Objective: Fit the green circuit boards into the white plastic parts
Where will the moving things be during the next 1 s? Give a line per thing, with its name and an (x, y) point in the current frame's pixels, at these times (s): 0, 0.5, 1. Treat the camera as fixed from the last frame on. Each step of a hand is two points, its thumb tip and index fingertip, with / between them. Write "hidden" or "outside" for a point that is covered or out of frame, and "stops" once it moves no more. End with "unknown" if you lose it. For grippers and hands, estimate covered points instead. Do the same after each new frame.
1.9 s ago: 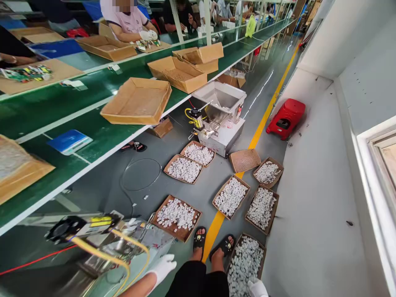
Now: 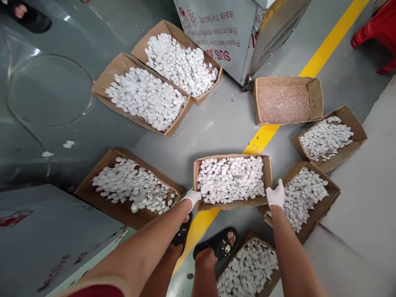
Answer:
left hand: (203, 190)/(202, 189) (201, 187)/(201, 190) (201, 182)/(203, 181)

